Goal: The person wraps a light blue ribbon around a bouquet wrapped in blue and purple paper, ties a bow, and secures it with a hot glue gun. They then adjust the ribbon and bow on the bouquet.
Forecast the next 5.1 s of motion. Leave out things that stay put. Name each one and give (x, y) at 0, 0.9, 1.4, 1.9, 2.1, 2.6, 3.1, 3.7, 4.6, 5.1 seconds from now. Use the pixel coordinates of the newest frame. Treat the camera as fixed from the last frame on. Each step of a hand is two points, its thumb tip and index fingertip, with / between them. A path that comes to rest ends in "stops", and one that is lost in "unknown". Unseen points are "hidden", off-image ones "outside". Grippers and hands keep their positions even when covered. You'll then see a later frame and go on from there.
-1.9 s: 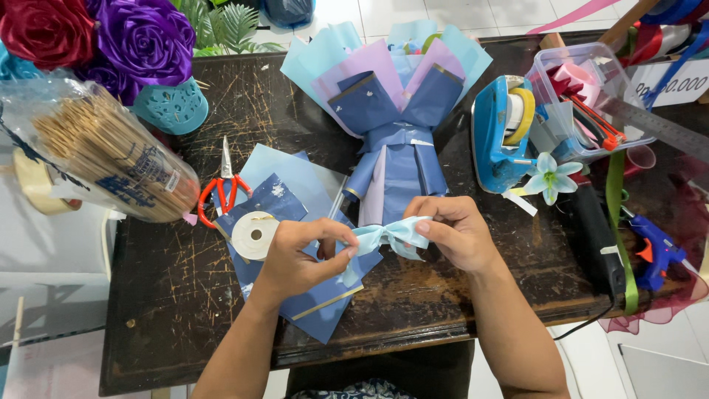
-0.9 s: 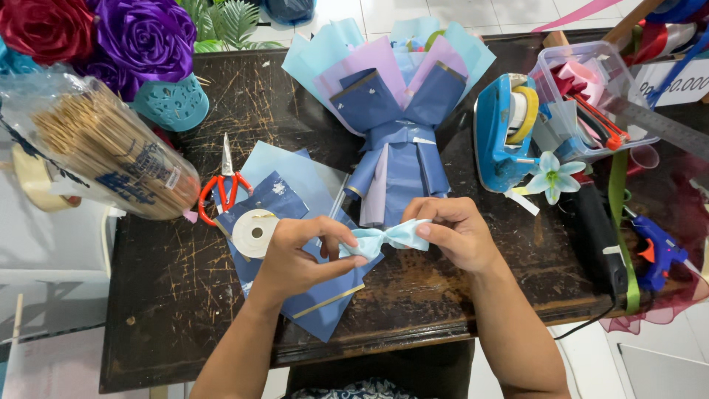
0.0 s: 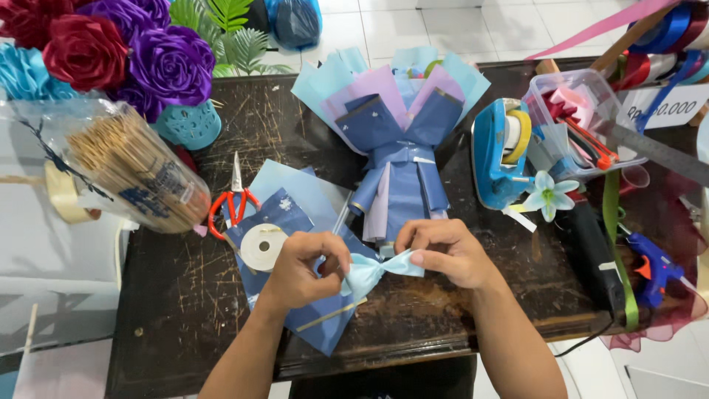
light blue ribbon bow: (382, 267) (382, 266) (385, 265) (391, 255) (391, 254) (392, 253) (393, 253) (394, 258) (395, 252) (381, 254)
left hand: (348, 274)/(347, 270) (347, 279)/(346, 280) (356, 274)/(351, 284) (360, 271)/(361, 258) (360, 269)/(360, 260) (360, 269)/(360, 262) (360, 275)/(358, 268) (361, 283)/(360, 278) (344, 268)/(348, 271) (353, 261)/(344, 244)
right hand: (406, 260)/(415, 272) (404, 256)/(415, 273) (408, 253)/(417, 271) (417, 245)/(427, 263) (417, 245)/(425, 263) (418, 241)/(427, 261) (421, 235)/(425, 255) (419, 238)/(426, 259) (424, 237)/(434, 259) (410, 260)/(414, 268)

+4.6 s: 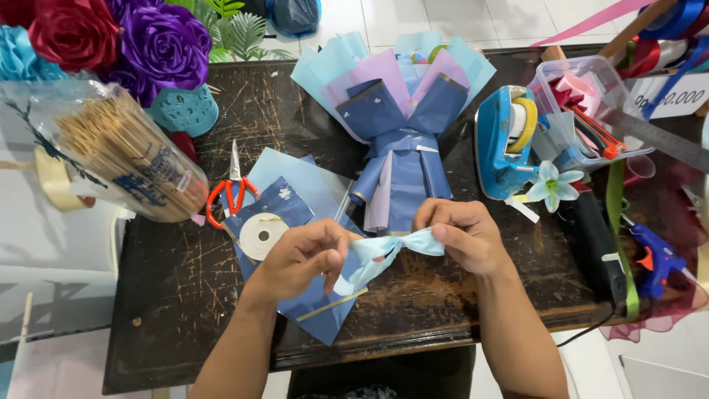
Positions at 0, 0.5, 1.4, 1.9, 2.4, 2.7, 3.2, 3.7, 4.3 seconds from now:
light blue ribbon bow: (399, 242) (384, 244) (379, 244) (373, 265) (367, 232) (364, 233) (351, 225) (349, 218) (346, 224)
left hand: (347, 257)/(351, 260) (356, 251)/(346, 234) (365, 247)/(345, 218) (377, 276)/(386, 243) (371, 239)/(363, 217) (365, 240)/(354, 223) (353, 234)/(340, 223) (358, 223)/(341, 215) (348, 234)/(341, 217)
right hand: (428, 227)/(438, 249) (414, 250)/(418, 258) (401, 272)/(415, 270) (394, 283)/(403, 276) (368, 259)/(362, 238) (366, 260)/(354, 230) (380, 240)/(371, 248) (350, 278)/(341, 233) (385, 250)/(381, 262)

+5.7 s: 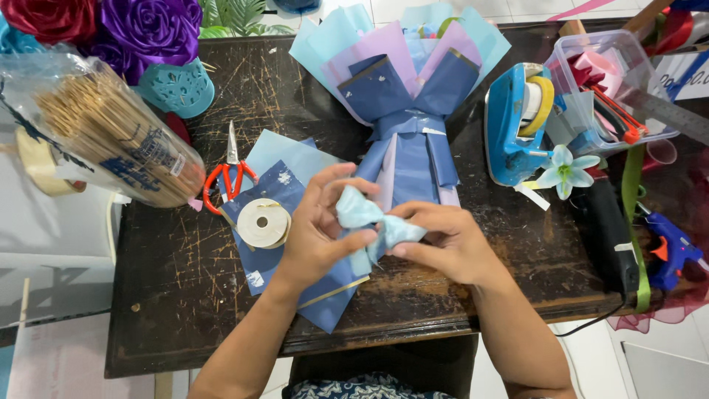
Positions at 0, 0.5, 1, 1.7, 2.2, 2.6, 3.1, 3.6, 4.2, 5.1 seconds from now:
light blue ribbon bow: (380, 222) (383, 224) (369, 206) (373, 206) (369, 206) (374, 216) (378, 210) (378, 215) (353, 204) (370, 205)
left hand: (378, 236)/(353, 166) (388, 228)/(376, 198) (367, 202)/(345, 192) (388, 228)/(360, 188) (371, 219)/(349, 186) (377, 228)/(358, 195) (382, 232)/(364, 193) (379, 240)/(364, 194) (346, 204)/(311, 174) (361, 203)/(340, 179)
right hand: (391, 250)/(388, 244) (394, 245)/(397, 243) (381, 241)/(395, 186) (384, 236)/(399, 187) (380, 236)/(386, 207) (387, 228)/(381, 238) (393, 222)/(382, 236) (383, 231)/(389, 249) (386, 234)/(383, 211) (399, 218)/(415, 180)

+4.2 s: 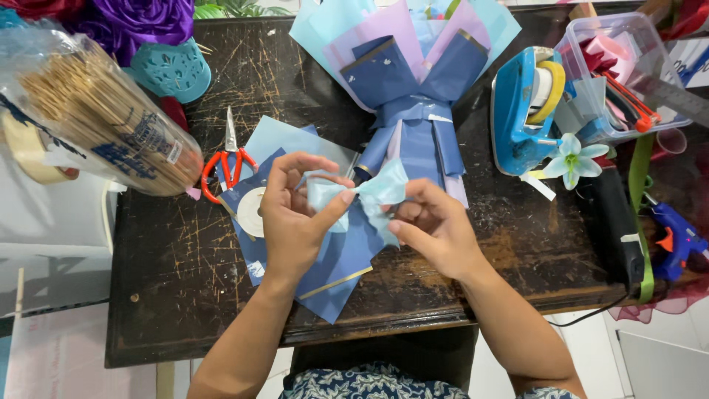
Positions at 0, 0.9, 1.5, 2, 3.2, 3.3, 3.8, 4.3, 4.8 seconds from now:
light blue ribbon bow: (357, 194) (367, 193) (398, 237) (389, 236) (337, 239) (324, 227) (321, 213) (319, 212) (340, 217)
blue hot glue gun: (679, 234) (679, 234) (679, 234) (699, 234) (541, 208) (540, 209) (655, 232) (661, 224) (657, 231)
left hand: (350, 193)/(314, 162) (365, 193)/(343, 167) (409, 247)/(394, 211) (406, 243)/(397, 221) (337, 235)/(343, 226) (326, 235)/(319, 220) (328, 215)/(326, 195) (336, 215)/(326, 197) (374, 222)/(374, 218)
right hand: (390, 225)/(388, 202) (404, 208)/(421, 169) (615, 248)/(616, 254) (687, 251)/(698, 256) (541, 222)/(550, 219) (539, 222)/(552, 220) (645, 249)/(655, 250) (668, 238)/(657, 239) outside

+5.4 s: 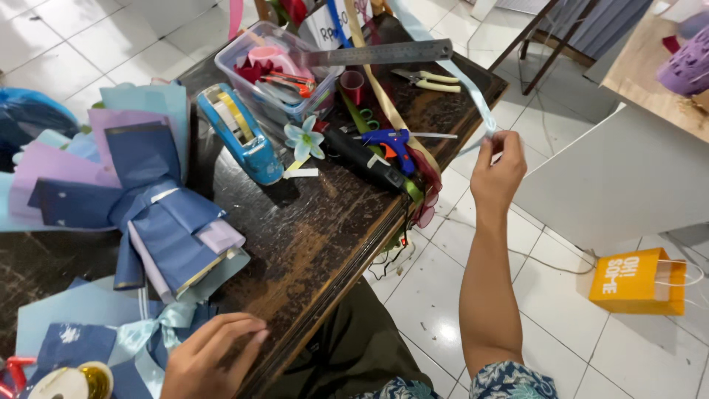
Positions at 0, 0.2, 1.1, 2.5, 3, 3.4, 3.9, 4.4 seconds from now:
blue hot glue gun: (391, 141) (391, 141) (391, 141) (391, 141) (391, 141) (391, 141) (401, 126) (249, 165)
long light blue ribbon: (471, 89) (435, 112) (205, 287) (181, 305) (231, 269) (300, 272) (304, 275) (283, 283)
left hand: (266, 334)/(263, 329) (304, 339)/(301, 334) (310, 341)/(293, 276) (119, 330)/(136, 372) (166, 327)/(164, 323) (185, 331)/(195, 342) (210, 311)/(218, 314) (117, 292)/(131, 285)
right hand: (489, 140)/(490, 145) (469, 163)/(472, 167) (319, 307)/(317, 336) (125, 342)/(99, 342) (168, 309)/(156, 293) (383, 165)/(384, 168) (402, 143)/(414, 138) (240, 197)/(240, 191)

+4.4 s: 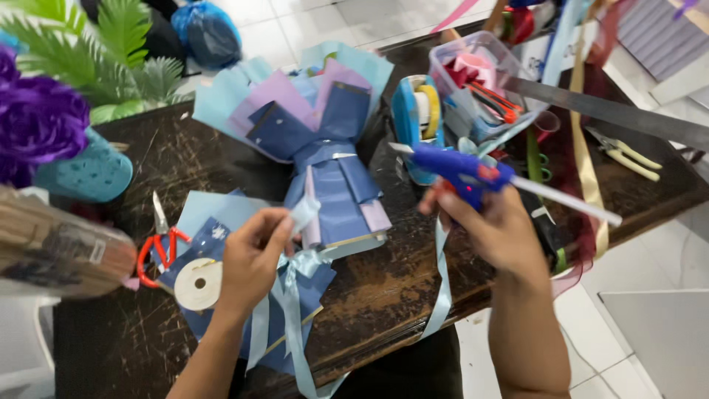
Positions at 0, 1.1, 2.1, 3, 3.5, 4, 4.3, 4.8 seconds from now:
blue hot glue gun: (465, 171) (372, 137) (482, 167) (518, 218) (510, 215) stops
long light blue ribbon: (443, 294) (421, 289) (431, 293) (441, 288) (423, 313) (365, 360) (373, 357) (372, 355)
left hand: (289, 222)/(298, 221) (301, 230)/(303, 234) (302, 235)/(306, 235) (319, 246)/(320, 249) (323, 246)/(324, 247) (301, 149)/(295, 149) stops
right hand: (440, 195)/(436, 188) (354, 154)/(379, 149) (461, 174)/(454, 196) (503, 241)/(535, 233) (339, 258)/(337, 238) (316, 139)/(326, 142) (325, 145)/(333, 145) (332, 143)/(336, 141)

